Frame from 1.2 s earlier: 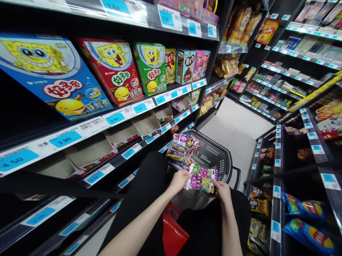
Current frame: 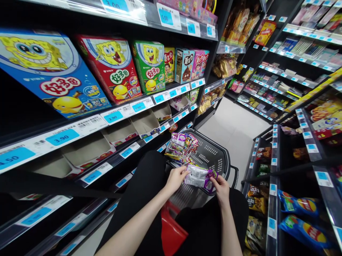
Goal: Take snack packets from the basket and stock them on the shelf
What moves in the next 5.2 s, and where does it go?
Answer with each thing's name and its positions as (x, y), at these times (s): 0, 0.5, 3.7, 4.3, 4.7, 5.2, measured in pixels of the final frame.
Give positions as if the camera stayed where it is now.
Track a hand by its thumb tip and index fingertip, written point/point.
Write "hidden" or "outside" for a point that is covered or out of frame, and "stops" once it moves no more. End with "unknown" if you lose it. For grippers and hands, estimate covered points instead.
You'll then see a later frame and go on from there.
purple and white grape candy packet: hidden hidden (187, 110) (193, 171) (190, 171) (192, 174)
left hand: (190, 172)/(187, 178) (192, 172)/(188, 169) (184, 164)/(189, 163) (190, 179)/(189, 160) (188, 177)/(187, 165) (188, 173)/(189, 169)
right hand: (211, 178)/(211, 177) (216, 178)/(212, 175) (191, 112)/(191, 110) (204, 176)/(205, 167) (200, 178)/(203, 165) (203, 175)/(203, 174)

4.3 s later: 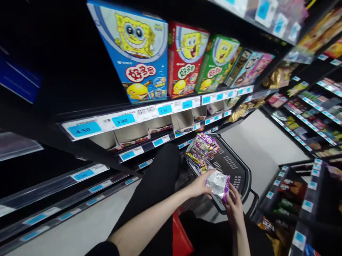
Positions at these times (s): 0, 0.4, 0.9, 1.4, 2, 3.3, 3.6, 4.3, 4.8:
purple and white grape candy packet: (218, 184) (215, 183) (216, 186) (215, 187) (217, 190) (226, 195) (224, 191) (219, 185) (218, 185)
left hand: (216, 193)/(215, 170) (213, 189)/(213, 174) (213, 185)/(214, 179) (214, 182)/(211, 184) (216, 188)/(214, 188) (212, 198)/(221, 184) (218, 195)/(219, 182) (213, 179)/(207, 185) (212, 180)/(206, 185)
right hand: (229, 194)/(231, 183) (225, 195)/(228, 181) (227, 192)/(226, 190) (230, 188)/(225, 189) (228, 189)/(226, 193) (247, 202)/(240, 191) (242, 200)/(238, 193) (232, 195)/(231, 189) (231, 193)/(230, 189)

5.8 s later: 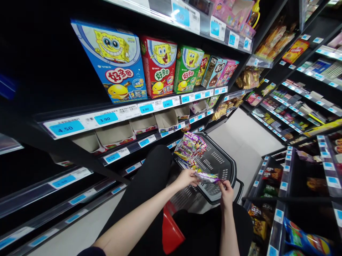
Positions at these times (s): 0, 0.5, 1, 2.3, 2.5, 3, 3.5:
left hand: (200, 180)/(201, 178) (198, 172)/(200, 172) (197, 172)/(199, 169) (195, 174)/(197, 170) (197, 177)/(201, 171) (197, 175)/(194, 180) (197, 171)/(195, 177)
right hand: (219, 182)/(219, 183) (217, 183)/(219, 175) (217, 185)/(217, 177) (217, 185)/(215, 179) (217, 183)/(216, 178) (217, 178)/(216, 186) (218, 182)/(216, 184)

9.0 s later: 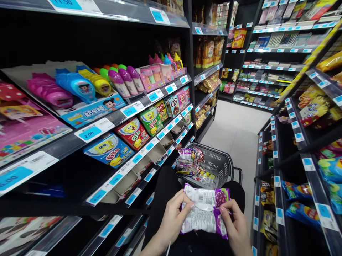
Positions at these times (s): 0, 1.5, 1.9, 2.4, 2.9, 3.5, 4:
purple and white grape candy packet: (205, 210) (201, 217) (201, 203) (204, 206) (206, 210) (206, 203) (206, 201)
left hand: (193, 202)/(189, 210) (179, 217)/(188, 203) (188, 204)/(192, 206) (189, 194)/(185, 209) unknown
right hand: (221, 208)/(220, 213) (231, 218)/(224, 217) (225, 210)/(223, 211) (223, 205)/(230, 219) (228, 209)/(224, 207) (226, 212)/(225, 210) (222, 208)/(229, 190)

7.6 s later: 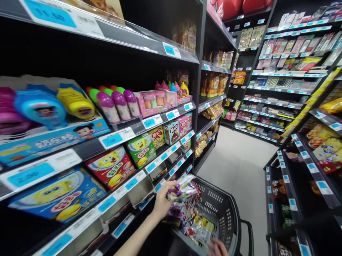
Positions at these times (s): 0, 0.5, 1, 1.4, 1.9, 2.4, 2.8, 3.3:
stack of purple candy packets: (181, 191) outside outside outside outside outside outside outside
left hand: (176, 193)/(177, 190) outside outside/(174, 244) outside/(172, 254) outside/(171, 255) outside/(170, 252) outside/(159, 244) outside/(170, 255)
right hand: (219, 232)/(214, 225) outside outside/(196, 243) outside/(184, 254) outside/(193, 255) outside outside/(186, 249) outside

